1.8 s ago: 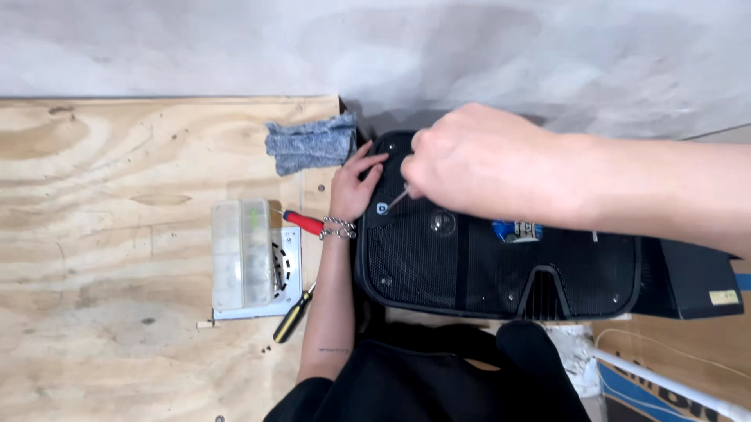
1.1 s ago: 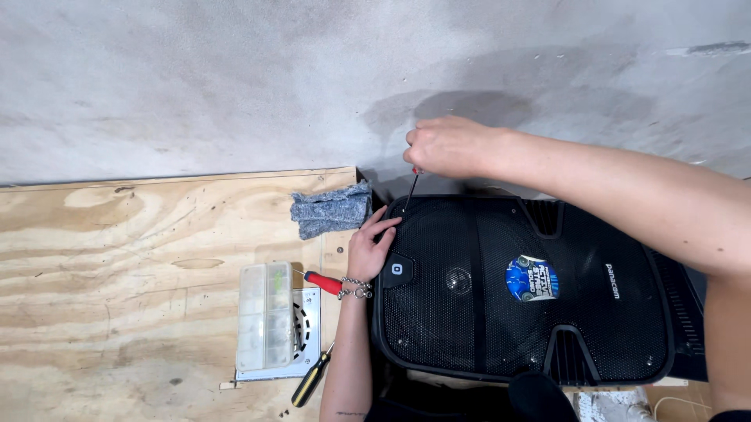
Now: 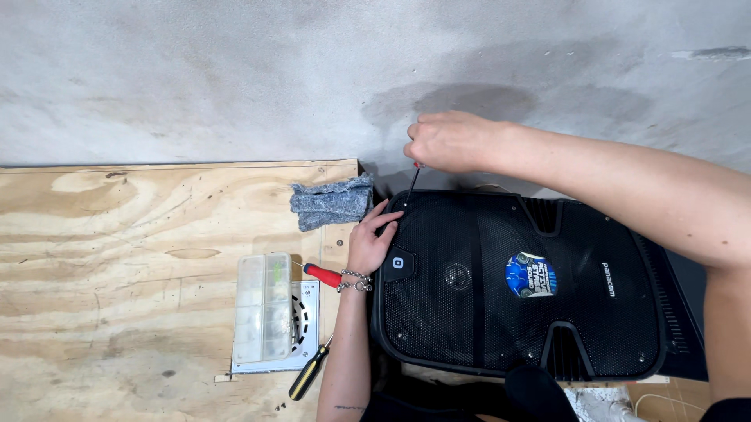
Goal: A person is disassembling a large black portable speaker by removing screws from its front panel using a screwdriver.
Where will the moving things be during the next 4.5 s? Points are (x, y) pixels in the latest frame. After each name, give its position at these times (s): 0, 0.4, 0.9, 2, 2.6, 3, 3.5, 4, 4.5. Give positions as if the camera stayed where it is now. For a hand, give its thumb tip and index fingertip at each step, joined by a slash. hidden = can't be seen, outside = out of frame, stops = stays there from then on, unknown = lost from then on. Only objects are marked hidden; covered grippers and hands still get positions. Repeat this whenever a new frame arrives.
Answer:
red-handled long screwdriver: (418, 169) (418, 168) (419, 171) (414, 176) (419, 180) (454, 174) (449, 294) (345, 325) (311, 330)
left hand: (394, 224)/(402, 211) (394, 223)/(402, 210) (395, 223)/(403, 209) (394, 224)/(402, 210) (393, 223)/(401, 210) (390, 223)/(399, 209) (393, 244)/(392, 228) (271, 325)/(277, 315) (231, 353)/(237, 344)
right hand: (423, 161)/(430, 152) (422, 159)/(426, 151) (420, 163)/(428, 157) (419, 167)/(424, 165) (425, 176)/(429, 169) (473, 160)/(467, 162) (455, 341)/(446, 338) (354, 374)/(357, 370) (311, 372)/(320, 363)

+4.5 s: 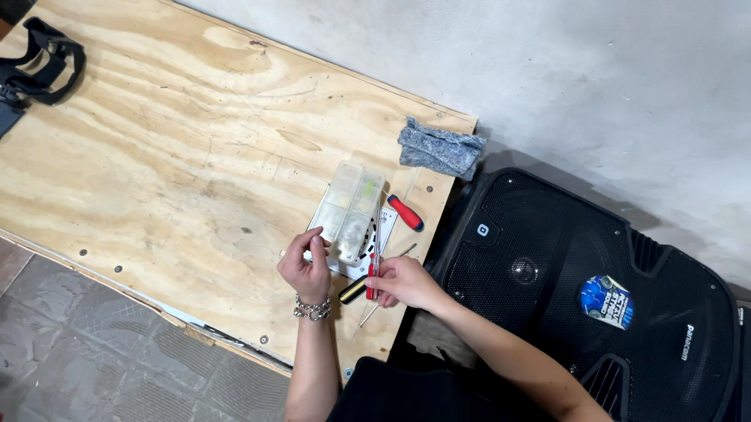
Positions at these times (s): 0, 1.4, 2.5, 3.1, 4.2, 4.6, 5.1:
gray-blue cleaning cloth: (441, 149) (470, 124) (530, 269) (549, 291) (545, 251) (500, 280) (513, 217)
left hand: (314, 233)/(322, 229) (302, 221)/(308, 215) (487, 342)/(485, 269) (486, 342)/(477, 264) (491, 346)/(475, 261) (493, 332)/(457, 255) (488, 311)/(448, 257)
right hand: (366, 284)/(372, 281) (467, 134)/(467, 107) (513, 280)/(524, 252) (533, 300)/(544, 273) (540, 264)/(539, 238) (486, 292)/(481, 265) (489, 232)/(501, 197)

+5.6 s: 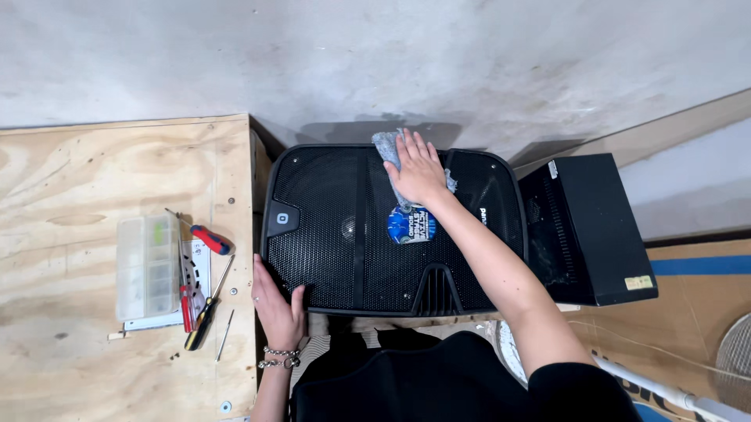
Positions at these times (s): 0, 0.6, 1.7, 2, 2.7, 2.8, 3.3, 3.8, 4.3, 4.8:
gray-blue cleaning cloth: (401, 158) (472, 173) (394, 238) (371, 250) (283, 246) (285, 277) (317, 251) (197, 181) (208, 197) (208, 197)
left hand: (301, 285)/(258, 262) (306, 290)/(266, 268) (297, 283)/(260, 263) (299, 282)/(266, 260) (275, 294)/(234, 272) (253, 295)/(217, 274) (333, 289)/(278, 239) (222, 208)/(192, 176) (381, 264)/(371, 221) (334, 234)/(298, 209)
right hand: (385, 160)/(399, 135) (465, 170)/(473, 150) (386, 252)/(381, 227) (370, 262)/(358, 245) (287, 259)/(259, 255) (289, 291)/(264, 292) (324, 242)/(314, 215) (423, 224)/(404, 215) (480, 242)/(469, 235) (529, 234)/(526, 216)

